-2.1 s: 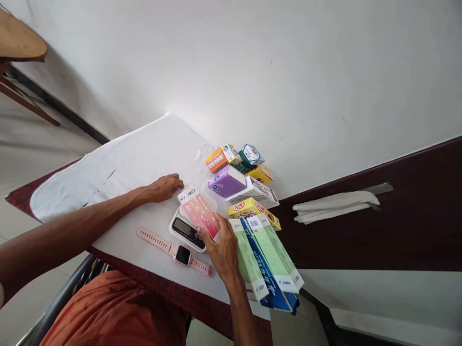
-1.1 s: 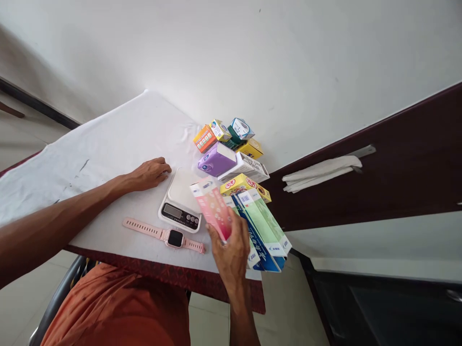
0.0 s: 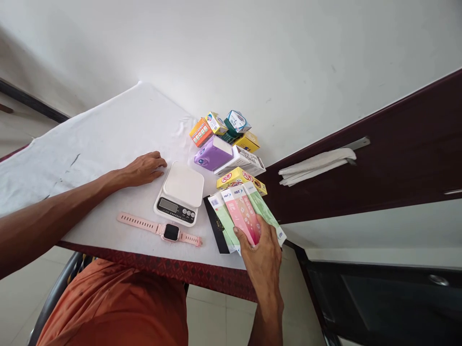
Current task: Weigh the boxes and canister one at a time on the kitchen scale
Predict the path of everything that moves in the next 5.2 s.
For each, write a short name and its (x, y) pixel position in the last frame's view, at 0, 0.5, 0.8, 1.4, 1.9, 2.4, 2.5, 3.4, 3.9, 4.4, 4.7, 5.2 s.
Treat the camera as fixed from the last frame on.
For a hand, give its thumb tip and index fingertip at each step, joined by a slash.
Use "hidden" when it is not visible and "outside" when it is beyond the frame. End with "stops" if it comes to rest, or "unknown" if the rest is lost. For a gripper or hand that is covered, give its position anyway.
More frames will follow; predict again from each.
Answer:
pink and white toothpaste box: (243, 215) (239, 216) (241, 218) (235, 219) (235, 219) (235, 216) (237, 216) (188, 177) (186, 176) (186, 177) (187, 173) (163, 111)
left hand: (162, 171)/(166, 169) (162, 172)/(166, 169) (162, 172)/(166, 169) (220, 196)/(221, 185) (247, 225)/(263, 206) (235, 215)/(253, 204) (238, 215)/(254, 207) (191, 190)/(185, 170) (185, 186)/(187, 168) (181, 184)/(184, 164) (182, 174)/(182, 159) (157, 115)/(151, 102)
right hand: (240, 226)/(254, 214) (234, 227)/(249, 215) (239, 227)/(263, 214) (203, 230)/(202, 232) (204, 227)/(204, 231) (201, 227)/(204, 229) (202, 226)/(204, 228) (332, 269)/(332, 262) (303, 236)/(273, 229) (293, 236)/(271, 236) (294, 237)/(275, 239) (296, 234)/(280, 247)

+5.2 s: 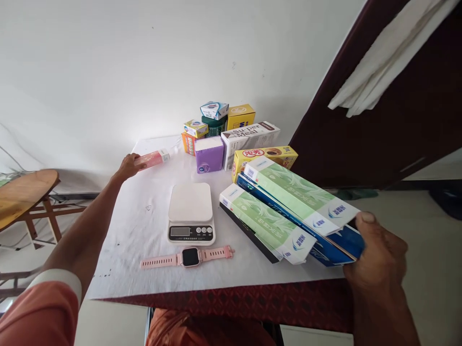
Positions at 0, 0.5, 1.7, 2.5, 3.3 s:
green and white toothpaste box: (265, 222) (265, 222) (258, 212) (187, 197) (162, 177)
left hand: (146, 166)/(141, 159) (153, 160)/(144, 147) (236, 213)/(245, 191) (177, 209)/(176, 183) (155, 188)/(152, 174)
right hand: (349, 205)/(349, 234) (360, 209)/(346, 233) (368, 213)/(337, 225) (363, 211)/(332, 221) (351, 210)/(345, 230)

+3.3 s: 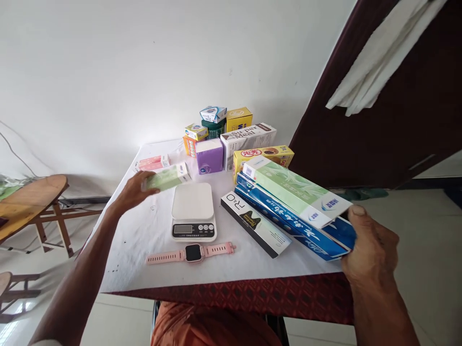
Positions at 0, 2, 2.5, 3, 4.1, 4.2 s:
green and white toothpaste box: (166, 178) (152, 159) stops
green and white toothpaste box: (295, 189) (295, 189) (295, 189) (295, 189) (202, 188) (201, 194)
left hand: (159, 188)/(156, 175) (151, 170)/(147, 161) (153, 170)/(146, 152) (234, 176)/(247, 139) (189, 198)/(191, 180) (188, 206)/(190, 189)

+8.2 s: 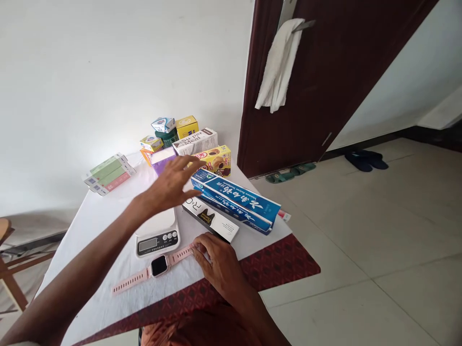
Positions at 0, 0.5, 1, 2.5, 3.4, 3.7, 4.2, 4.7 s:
long blue toothpaste box: (235, 195) (241, 195) (170, 197) (101, 198) (98, 196) (95, 198) (89, 201) (89, 201)
left hand: (202, 191)/(209, 165) (220, 201)/(232, 187) (157, 211)/(159, 194) (99, 207)/(98, 196) (91, 203)/(93, 192) unknown

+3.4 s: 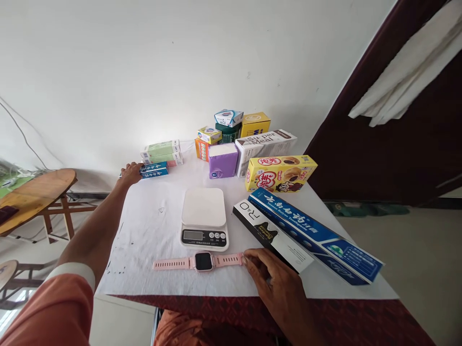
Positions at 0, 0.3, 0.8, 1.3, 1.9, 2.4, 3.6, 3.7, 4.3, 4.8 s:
long blue toothpaste box: (312, 234) (312, 234) (312, 234) (322, 235) (234, 201) (199, 211) (125, 170) (128, 167) (140, 166) (142, 167)

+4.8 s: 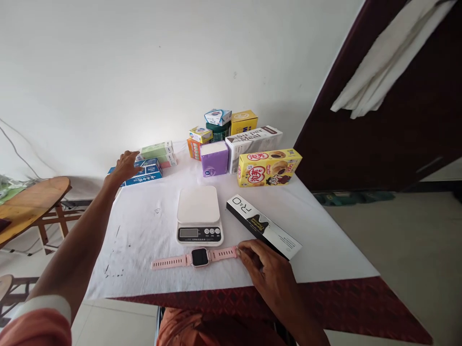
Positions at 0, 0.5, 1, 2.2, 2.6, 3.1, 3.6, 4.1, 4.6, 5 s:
black and white R&O box: (262, 226) (262, 226) (267, 229) (266, 189) (205, 218) (204, 225) (206, 228) (207, 228) (202, 204) (201, 204)
left hand: (144, 168)/(142, 153) (254, 209)/(260, 201) (281, 225)/(271, 214) (245, 196)/(253, 187) (194, 224)/(196, 217) (191, 231)/(198, 221) (192, 231)/(202, 217) (193, 232)/(202, 221) (193, 211)/(197, 200) (194, 215)/(197, 189)
right hand: (242, 247)/(239, 253) (246, 248)/(242, 255) (247, 247)/(242, 245) (246, 247)/(243, 236) stops

